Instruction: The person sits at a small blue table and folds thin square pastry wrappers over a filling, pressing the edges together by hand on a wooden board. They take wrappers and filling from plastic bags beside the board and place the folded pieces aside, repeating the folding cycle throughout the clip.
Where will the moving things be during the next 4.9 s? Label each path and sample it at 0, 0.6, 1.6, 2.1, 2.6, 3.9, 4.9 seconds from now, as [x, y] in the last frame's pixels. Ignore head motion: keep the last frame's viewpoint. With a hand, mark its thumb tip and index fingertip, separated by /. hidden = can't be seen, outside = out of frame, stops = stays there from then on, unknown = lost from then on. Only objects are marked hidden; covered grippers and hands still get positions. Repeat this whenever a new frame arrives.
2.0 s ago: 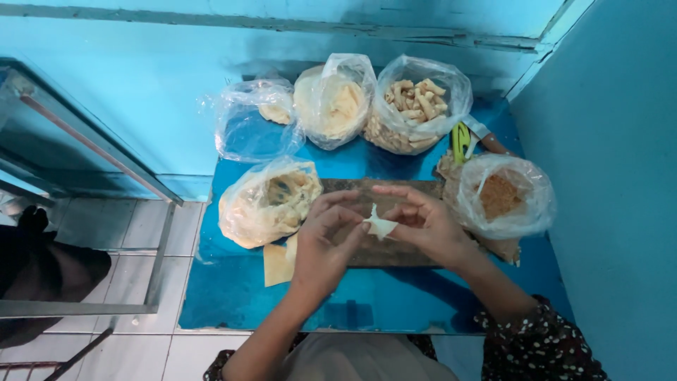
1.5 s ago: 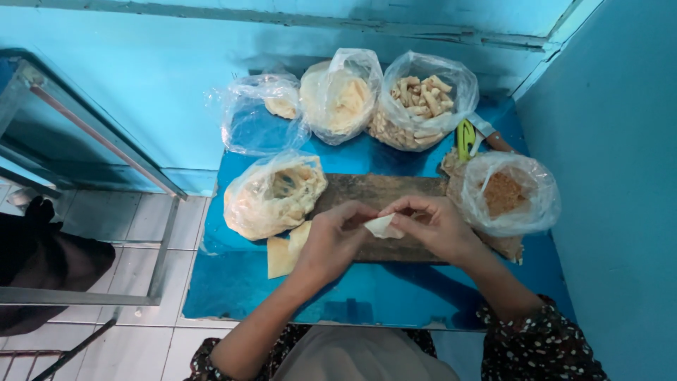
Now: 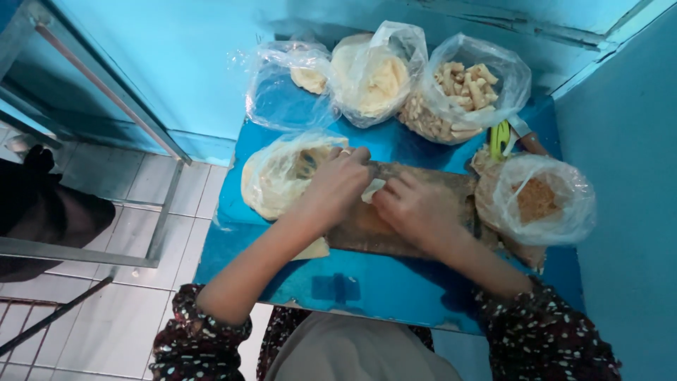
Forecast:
thin pale pastry wrapper: [372, 190] [386, 190] [374, 197] [332, 211] [390, 202] [380, 187] [363, 183]
left hand: [362, 185]/[373, 174] [362, 192]/[370, 187] [343, 220]/[357, 195] [309, 223]/[315, 208] [384, 222]/[389, 182] [361, 206]/[368, 195] [349, 235]/[351, 200]
right hand: [381, 211]/[381, 202] [399, 195]/[403, 189] [409, 213]/[415, 202] [361, 216]/[364, 201] [397, 207]/[402, 193] [404, 192]/[408, 185] [371, 212]/[365, 207]

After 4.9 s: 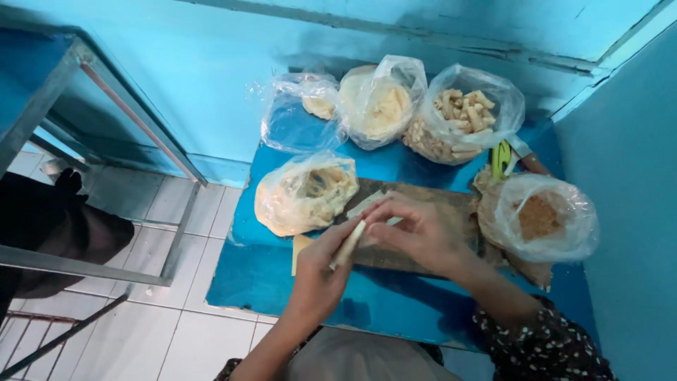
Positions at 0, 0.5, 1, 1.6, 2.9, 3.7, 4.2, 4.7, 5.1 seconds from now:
thin pale pastry wrapper: [348, 243] [371, 231] [377, 216] [372, 225] [382, 217] [376, 222] stops
thin pale pastry wrapper: [346, 248] [371, 237] [375, 218] [372, 231] [313, 225] [314, 233] [368, 244] [378, 241] [382, 252]
left hand: [356, 252]/[357, 219] [338, 216]/[381, 210] [376, 247]/[365, 217] [361, 240]/[361, 236] [294, 245]/[297, 235] [298, 251]/[304, 241] [360, 255]/[352, 264] [368, 256]/[370, 242] [366, 258]/[366, 239]
right hand: [376, 230]/[371, 225] [390, 236]/[391, 217] [385, 221]/[387, 210] [382, 227]/[382, 217] [390, 229]/[393, 213] [392, 224]/[395, 201] [390, 253]/[387, 228] [388, 253]/[389, 229] [386, 199]/[388, 177]

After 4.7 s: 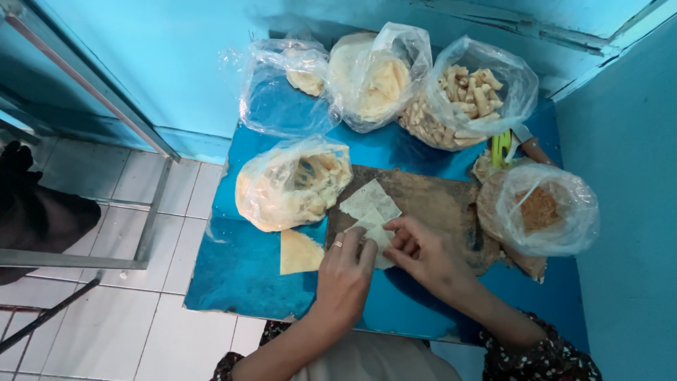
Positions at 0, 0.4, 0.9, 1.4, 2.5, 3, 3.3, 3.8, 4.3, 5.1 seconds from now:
thin pale pastry wrapper: [369, 200] [369, 200] [368, 202] [362, 201] [359, 190] stops
left hand: [366, 259]/[369, 244] [364, 262]/[364, 241] [372, 250]/[370, 240] [368, 244]/[368, 234] [358, 223]/[354, 217] [356, 223]/[360, 213] [359, 228]/[362, 223] [362, 228]/[364, 221] [358, 237]/[350, 233] [277, 238]/[242, 216]
right hand: [386, 254]/[387, 227] [386, 196]/[388, 172] [375, 182]/[374, 158] [377, 184]/[375, 166] [388, 226]/[382, 205] [392, 223]/[390, 202] [385, 219]/[387, 204] [381, 213]/[381, 193] [395, 242]/[399, 226] [362, 169]/[321, 151]

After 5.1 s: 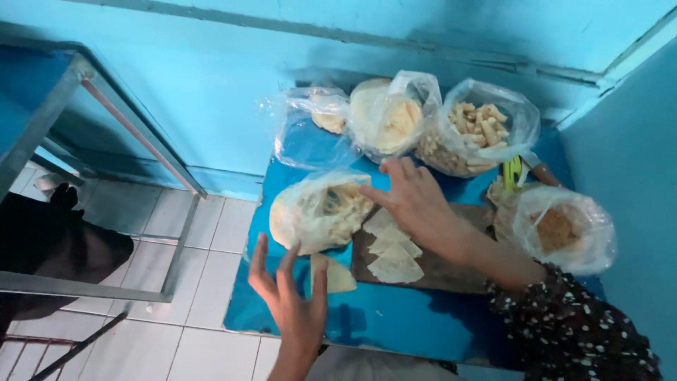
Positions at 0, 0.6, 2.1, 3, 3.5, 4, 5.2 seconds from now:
left hand: [324, 263]/[296, 243] [337, 289]/[327, 272] [386, 266]/[387, 238] [380, 272]/[384, 245] [382, 273]/[387, 248] [382, 273]/[386, 256] [382, 275]/[376, 268]
right hand: [395, 201]/[359, 186] [380, 218]/[361, 223] [383, 205]/[369, 205] [429, 232]/[420, 220] [435, 234]/[422, 221] [382, 196]/[368, 194] [536, 236]/[556, 219]

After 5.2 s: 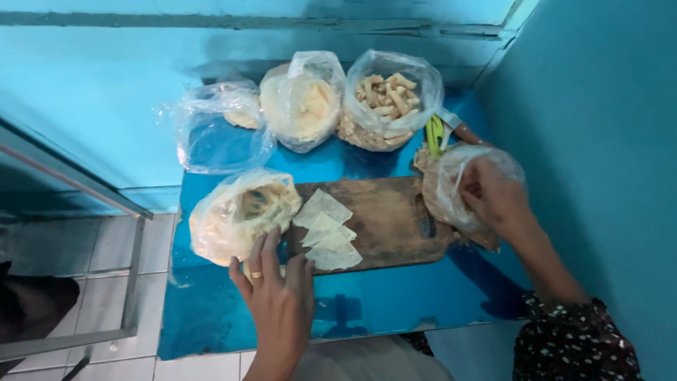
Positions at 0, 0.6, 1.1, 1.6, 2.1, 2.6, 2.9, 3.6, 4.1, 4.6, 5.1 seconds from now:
thin pale pastry wrapper: [334, 253] [334, 253] [334, 253] [334, 253] [332, 248] [330, 246] [333, 247] [334, 237] [333, 232] stops
left hand: [309, 265]/[301, 260] [302, 261]/[295, 265] [298, 263]/[293, 264] [310, 264]/[305, 267] [317, 274]/[320, 252] [319, 270]/[320, 253] [320, 266]/[318, 254] [326, 255]/[322, 252] [326, 237]/[322, 235] [323, 246]/[327, 239] [328, 245]/[328, 235]
right hand: [460, 193]/[473, 173] [352, 249]/[365, 222] [334, 274]/[322, 256] [368, 256]/[365, 242] [354, 257]/[350, 248] [348, 261]/[345, 253] [342, 279]/[345, 255] [342, 249]/[345, 239] [339, 240]/[344, 229] [344, 246]/[341, 233] [339, 232]/[345, 225]

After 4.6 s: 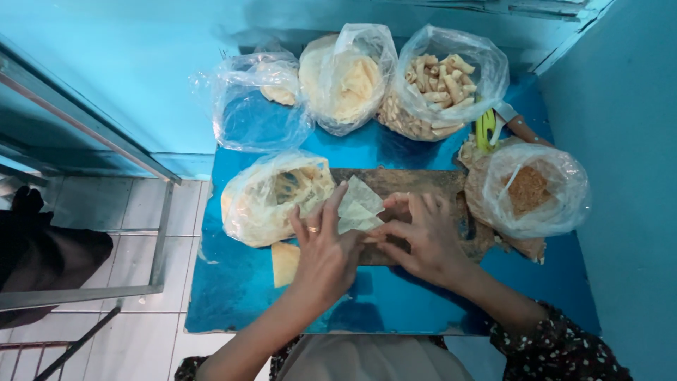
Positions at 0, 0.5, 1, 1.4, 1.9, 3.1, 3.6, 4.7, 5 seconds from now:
thin pale pastry wrapper: [358, 216] [358, 216] [358, 216] [358, 216] [358, 216] [358, 216] [358, 216] [392, 244] [390, 245]
thin pale pastry wrapper: [366, 229] [366, 227] [370, 228] [371, 227] [367, 230] [411, 189] [476, 86] hidden hidden
left hand: [358, 245]/[362, 238] [363, 244]/[364, 234] [365, 238]/[364, 236] [359, 234]/[364, 223] [351, 241]/[361, 214] [358, 246]/[367, 218] [374, 241]/[364, 218] [370, 268]/[369, 251] [380, 266]/[370, 255]
right hand: [379, 247]/[377, 233] [376, 231]/[382, 225] [377, 235]/[382, 229] [379, 229]/[384, 220] [377, 231]/[382, 222] [425, 194]/[414, 190] [479, 99]/[499, 54] [418, 245]/[422, 227] [540, 185]/[554, 171]

